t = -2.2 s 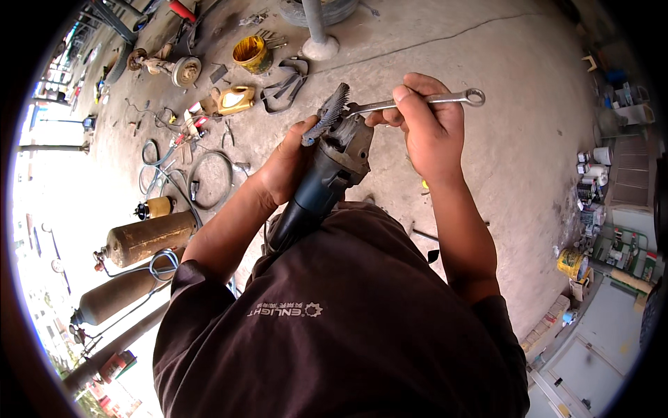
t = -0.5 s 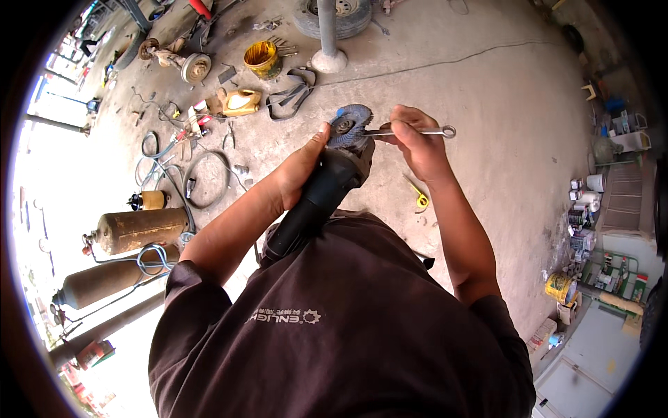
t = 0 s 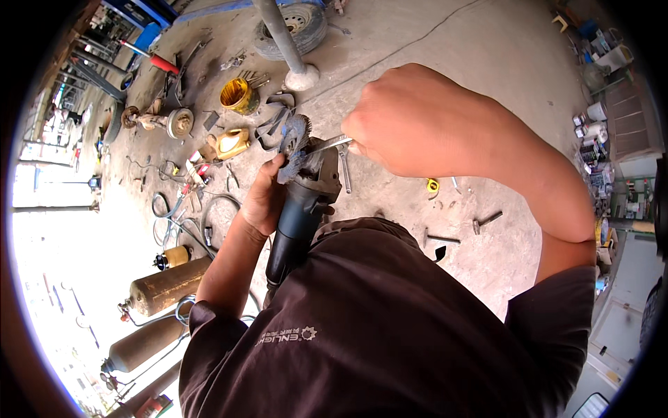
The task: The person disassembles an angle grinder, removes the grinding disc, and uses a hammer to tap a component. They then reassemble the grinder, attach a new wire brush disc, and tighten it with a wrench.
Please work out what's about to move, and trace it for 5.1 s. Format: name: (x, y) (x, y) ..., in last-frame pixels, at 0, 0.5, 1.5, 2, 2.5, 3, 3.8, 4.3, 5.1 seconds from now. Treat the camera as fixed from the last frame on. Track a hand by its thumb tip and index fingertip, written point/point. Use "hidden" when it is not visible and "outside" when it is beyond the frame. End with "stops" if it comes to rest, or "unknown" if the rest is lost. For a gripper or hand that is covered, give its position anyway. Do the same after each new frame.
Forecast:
angle grinder with wire brush: (302, 211) (307, 206) (291, 212) (301, 250) (309, 248) (330, 237) (349, 235) (316, 234) (313, 246)
short dark combination wrench: (334, 142) (337, 177) (344, 254) (374, 277) (388, 256) hidden hidden (388, 254) (380, 265)
left hand: (275, 154)/(317, 155) (281, 137)/(317, 139) (256, 224)/(284, 175) (292, 271)/(281, 218) (343, 295)/(317, 238) (378, 273)/(344, 219) (373, 253)/(331, 201) (339, 254)/(306, 204) (326, 266)/(301, 221)
right hand: (377, 139)/(383, 132) (381, 147)/(384, 148) (396, 272)/(371, 249) (408, 273)/(400, 270) (395, 255)/(390, 249) (398, 262)/(386, 254) (405, 251)/(399, 244) (399, 256)/(395, 246) (402, 265)/(395, 251)

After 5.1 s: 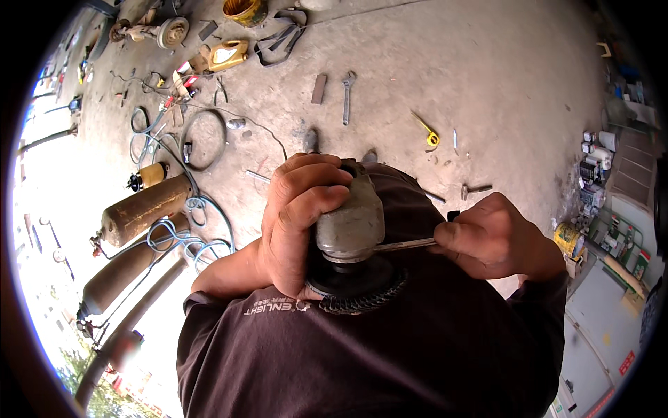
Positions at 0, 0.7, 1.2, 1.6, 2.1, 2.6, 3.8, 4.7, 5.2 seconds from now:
angle grinder with wire brush: (352, 217) (380, 216) (319, 215) (310, 218) (310, 218) (318, 210) (340, 202) (334, 187) (286, 182)
short dark combination wrench: (415, 243) (433, 251) (420, 246) (401, 230) (388, 234) (385, 228) (394, 223) (404, 216) (409, 188)
left hand: (361, 243)/(344, 183) (393, 282)/(377, 175) (335, 224)/(305, 191) (335, 239)/(298, 190) (333, 268)/(294, 187) (342, 271)/(300, 177) (357, 229)/(329, 170) (366, 254)/(324, 157) (292, 181)/(265, 160)
right hand: (438, 249)/(438, 233) (483, 266)/(486, 252) (449, 252)/(461, 237) (420, 231)/(435, 225) (414, 231)/(417, 223) (406, 231)/(411, 223) (406, 222)/(404, 221) (430, 220)/(429, 209) (418, 194)/(430, 188)

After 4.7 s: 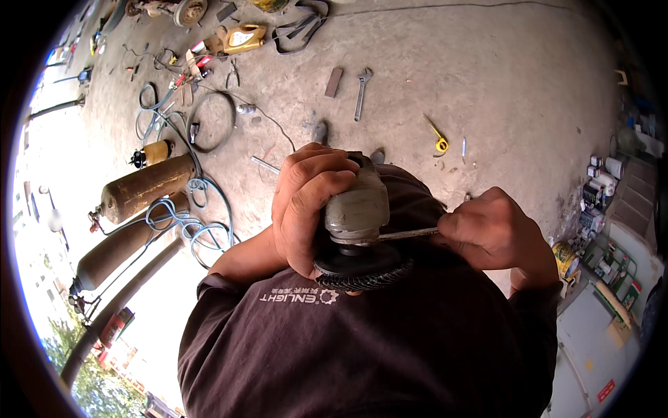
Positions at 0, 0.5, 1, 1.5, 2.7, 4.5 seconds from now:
angle grinder with wire brush: (359, 205) (306, 190) (203, 203) (166, 145) (116, 92) (79, 60)
short dark combination wrench: (417, 233) (423, 203) (354, 154) (284, 111) (184, 2) (87, 26)
left hand: (382, 273)/(352, 173) (311, 189)/(287, 166) (151, 213)/(150, 177) (120, 180)/(135, 131) (91, 126)/(100, 102) (69, 83)/(74, 73)
right hand: (442, 240)/(443, 230) (430, 210)/(443, 206) (391, 195)/(410, 196) (287, 126)/(304, 129) (185, 2)/(191, 2) (87, 31)/(88, 30)

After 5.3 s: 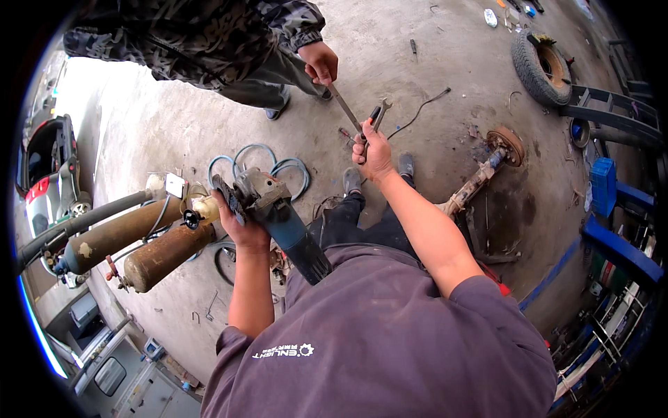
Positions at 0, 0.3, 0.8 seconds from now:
angle grinder with wire brush: (284, 225) (301, 207) (339, 183)
short dark combination wrench: (376, 125) (408, 116) (524, 166)
long shiny combination wrench: (345, 108) (372, 97) (427, 109)
left hand: (213, 192)/(252, 171) (226, 172)/(270, 151) (256, 133)/(324, 119)
right hand: (368, 121)/(365, 135) (385, 131)/(386, 133) (473, 197)/(483, 207)

